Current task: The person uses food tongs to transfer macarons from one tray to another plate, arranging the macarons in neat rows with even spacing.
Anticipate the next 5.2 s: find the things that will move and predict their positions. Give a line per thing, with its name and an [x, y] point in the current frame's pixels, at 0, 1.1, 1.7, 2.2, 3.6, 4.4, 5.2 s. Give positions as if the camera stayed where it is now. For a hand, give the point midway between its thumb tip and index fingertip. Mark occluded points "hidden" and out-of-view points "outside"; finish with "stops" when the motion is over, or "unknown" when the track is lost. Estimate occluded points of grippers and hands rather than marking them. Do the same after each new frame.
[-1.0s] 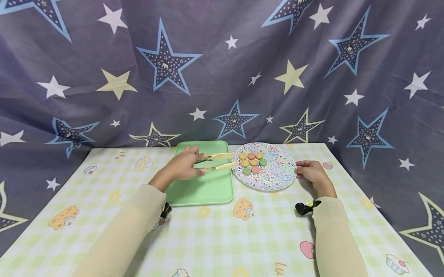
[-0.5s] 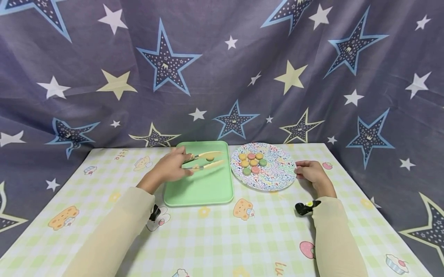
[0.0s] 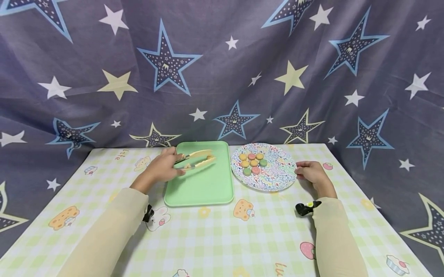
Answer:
yellow food tongs: [192, 162] [193, 163] [193, 162] [196, 156] [235, 159] [247, 168] [247, 170]
yellow macaron: [210, 157] [210, 157] [210, 157] [214, 152] [253, 157] [267, 167] [266, 169]
left hand: [179, 162] [181, 163] [181, 162] [183, 158] [220, 160] [233, 168] [233, 170]

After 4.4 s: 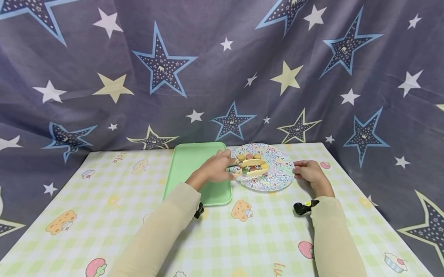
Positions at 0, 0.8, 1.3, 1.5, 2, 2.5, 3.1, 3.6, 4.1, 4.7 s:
yellow food tongs: [244, 168] [245, 170] [242, 167] [239, 165] [212, 161] [173, 160] [141, 167] [135, 170] [138, 167] [143, 166]
left hand: [231, 168] [231, 170] [230, 168] [226, 166] [199, 163] [162, 164] [131, 171] [126, 175] [132, 173] [136, 174]

